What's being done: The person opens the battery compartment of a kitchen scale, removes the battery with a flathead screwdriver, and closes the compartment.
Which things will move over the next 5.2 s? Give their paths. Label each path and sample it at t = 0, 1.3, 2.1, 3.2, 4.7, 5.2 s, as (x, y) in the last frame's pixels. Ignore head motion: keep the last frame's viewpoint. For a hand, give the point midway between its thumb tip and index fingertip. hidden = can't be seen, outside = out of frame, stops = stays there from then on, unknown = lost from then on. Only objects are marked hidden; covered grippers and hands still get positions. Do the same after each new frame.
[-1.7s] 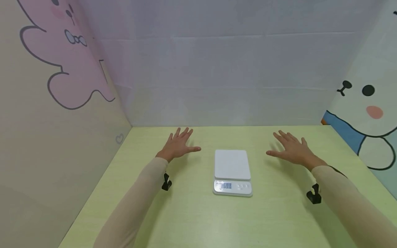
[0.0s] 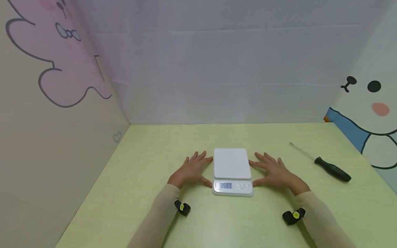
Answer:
white digital kitchen scale: (233, 172) (235, 159) (235, 153) (235, 151) (234, 164) (234, 163)
small white battery cover: hidden hidden hidden (222, 151) (223, 160) (222, 160)
left hand: (211, 171) (213, 162) (213, 154) (215, 153) (215, 165) (211, 149)
right hand: (250, 173) (256, 162) (255, 155) (254, 154) (252, 164) (253, 168)

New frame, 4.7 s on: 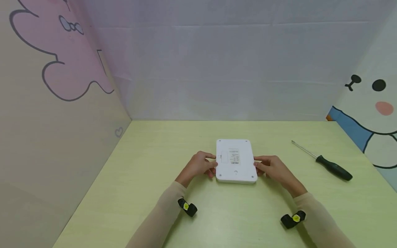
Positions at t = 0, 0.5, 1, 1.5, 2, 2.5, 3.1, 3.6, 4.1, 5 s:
small white battery cover: (224, 157) (224, 157) (224, 157) (223, 159) (223, 161) (224, 163) (229, 167) (233, 170) stops
left hand: (216, 162) (213, 146) (219, 138) (218, 141) (212, 144) (207, 148) (207, 154) (209, 157) (209, 160) (217, 164)
right hand: (253, 161) (255, 165) (252, 180) (255, 180) (260, 176) (261, 170) (257, 164) (258, 165) (259, 165) (238, 170)

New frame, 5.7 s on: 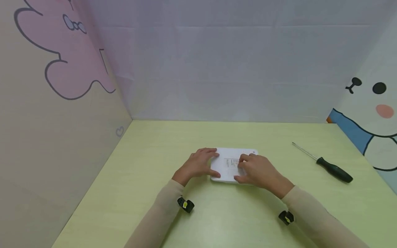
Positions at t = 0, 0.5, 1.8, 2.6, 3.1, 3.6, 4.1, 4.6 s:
small white battery cover: (234, 173) (233, 171) (273, 168) (280, 169) stops
flathead screwdriver with dark handle: (326, 165) (326, 165) (326, 165) (326, 165) (327, 165) (326, 165) (323, 155) (304, 151)
right hand: (238, 174) (236, 175) (277, 172) (291, 165) (322, 165) (325, 166) (321, 157) (303, 154)

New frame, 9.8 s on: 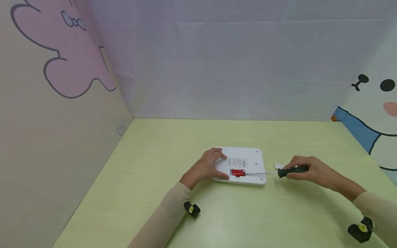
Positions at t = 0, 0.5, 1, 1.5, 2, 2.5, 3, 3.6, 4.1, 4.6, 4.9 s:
flathead screwdriver with dark handle: (287, 172) (286, 170) (313, 156) (325, 162) stops
red battery: (238, 171) (238, 171) (238, 171) (238, 171) (238, 171) (238, 171) (238, 171) (238, 170) (239, 170) (240, 170) (261, 158)
right hand: (284, 172) (286, 173) (313, 158) (327, 162) unknown

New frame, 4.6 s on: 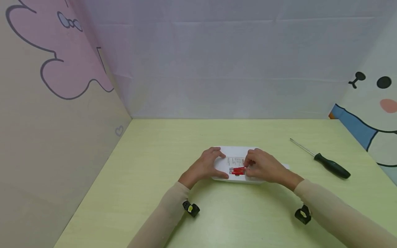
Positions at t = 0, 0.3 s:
red battery: (239, 169) (260, 157)
right hand: (246, 170) (262, 161)

